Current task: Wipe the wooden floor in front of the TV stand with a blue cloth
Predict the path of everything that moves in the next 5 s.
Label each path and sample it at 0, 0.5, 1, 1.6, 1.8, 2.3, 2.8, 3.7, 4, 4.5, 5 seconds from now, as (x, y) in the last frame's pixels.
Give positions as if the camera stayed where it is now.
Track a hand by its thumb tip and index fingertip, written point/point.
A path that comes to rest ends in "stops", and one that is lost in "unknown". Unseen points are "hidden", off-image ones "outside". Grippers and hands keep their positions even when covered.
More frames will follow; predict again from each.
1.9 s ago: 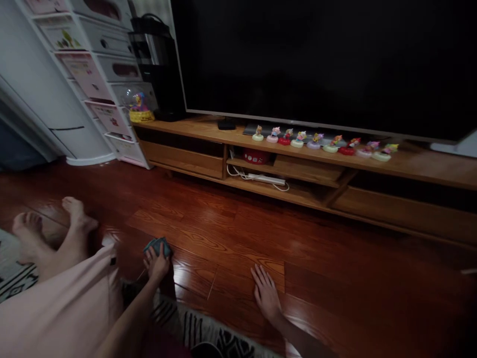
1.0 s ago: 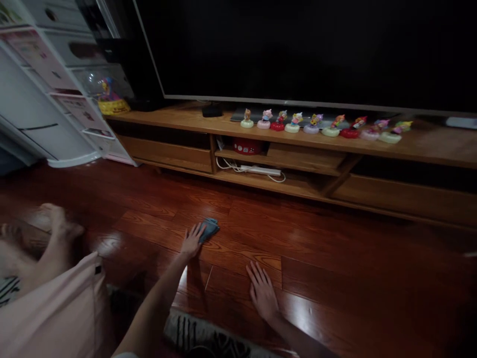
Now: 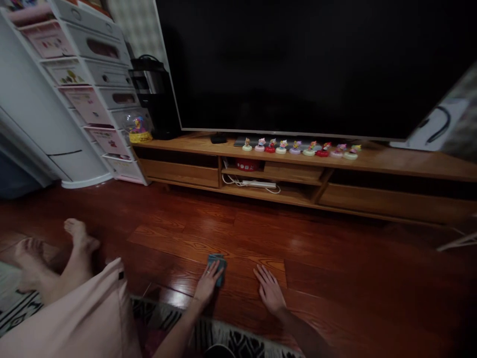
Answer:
blue cloth: (215, 270) (193, 273) (206, 271) (204, 269) (204, 275) (203, 269) (240, 289) (230, 282) (183, 272) (241, 291) (189, 272)
left hand: (208, 283)/(221, 269) (197, 287)/(203, 272) (207, 284)/(214, 270) (203, 284)/(212, 267) (205, 288)/(213, 274) (205, 284)/(211, 266) (238, 304)/(247, 288) (227, 296)/(237, 279) (188, 284)/(192, 266) (239, 307)/(249, 292) (192, 286)/(197, 266)

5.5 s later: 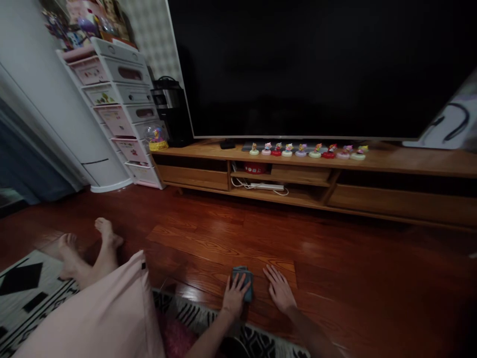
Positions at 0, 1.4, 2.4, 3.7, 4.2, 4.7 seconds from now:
blue cloth: (241, 282) (198, 272) (248, 290) (272, 297) (292, 274) (282, 308)
left hand: (242, 298)/(249, 280) (204, 285)/(205, 266) (223, 306)/(224, 279) (225, 316)/(227, 290) (223, 316)/(226, 290) (226, 319)/(227, 292)
right hand: (272, 284)/(262, 269) (272, 285)/(262, 268) (251, 294)/(244, 275) (277, 321)/(263, 292) (281, 280)/(284, 265) (276, 320)/(272, 298)

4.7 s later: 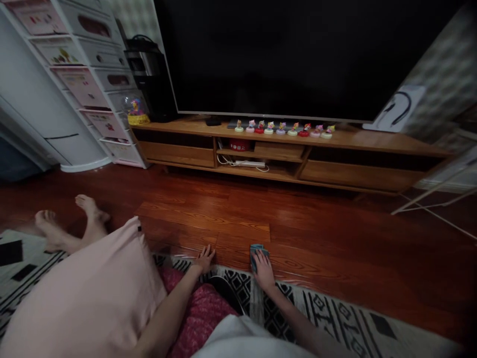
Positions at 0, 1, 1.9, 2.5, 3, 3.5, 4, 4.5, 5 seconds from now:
blue cloth: (259, 258) (243, 229) (236, 234) (276, 244) (244, 235) (260, 252) (272, 234) (240, 246) (258, 252)
right hand: (254, 266)/(251, 252) (235, 236)/(235, 227) (229, 241)/(229, 231) (265, 245)/(270, 236) (238, 243)/(237, 233) (252, 258)/(253, 247) (264, 239)/(265, 230) (236, 255)/(234, 243) (250, 258)/(250, 246)

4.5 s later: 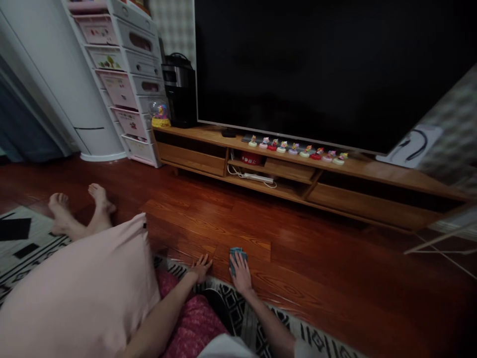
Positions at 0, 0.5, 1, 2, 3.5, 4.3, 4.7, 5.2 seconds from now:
blue cloth: (238, 261) (255, 269) (268, 254) (254, 268) (253, 269) (249, 272) (261, 251) (235, 272)
right hand: (232, 269)/(231, 256) (246, 275)/(247, 262) (258, 258)/(261, 248) (244, 273)/(245, 262) (243, 276)/(245, 263) (240, 278)/(242, 266) (252, 256)/(253, 246) (229, 281)/(227, 267)

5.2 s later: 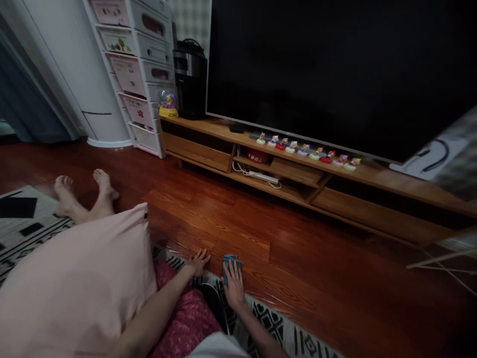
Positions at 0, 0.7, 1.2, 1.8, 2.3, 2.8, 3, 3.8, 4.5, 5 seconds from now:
blue cloth: (232, 268) (276, 265) (252, 248) (237, 263) (283, 261) (227, 260) (231, 250) (232, 257) (284, 260) (229, 250)
right hand: (225, 276)/(225, 262) (265, 265)/(272, 256) (246, 253)/(245, 243) (229, 270)/(231, 256) (272, 264)/(275, 254) (222, 270)/(220, 254) (228, 259)/(224, 246) (222, 264)/(226, 251) (272, 260)/(280, 253) (218, 255)/(223, 244)

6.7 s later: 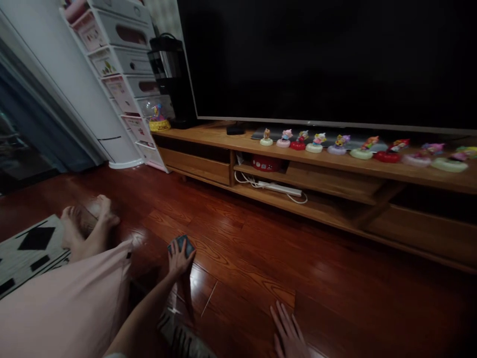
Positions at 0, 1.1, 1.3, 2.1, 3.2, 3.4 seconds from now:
blue cloth: (183, 248) (264, 295) (252, 287) (213, 270) (213, 300) (221, 300)
left hand: (194, 252)/(186, 241) (272, 331)/(273, 297) (255, 317)/(258, 288) (208, 280)/(221, 266) (213, 314)/(220, 298) (217, 317)/(226, 297)

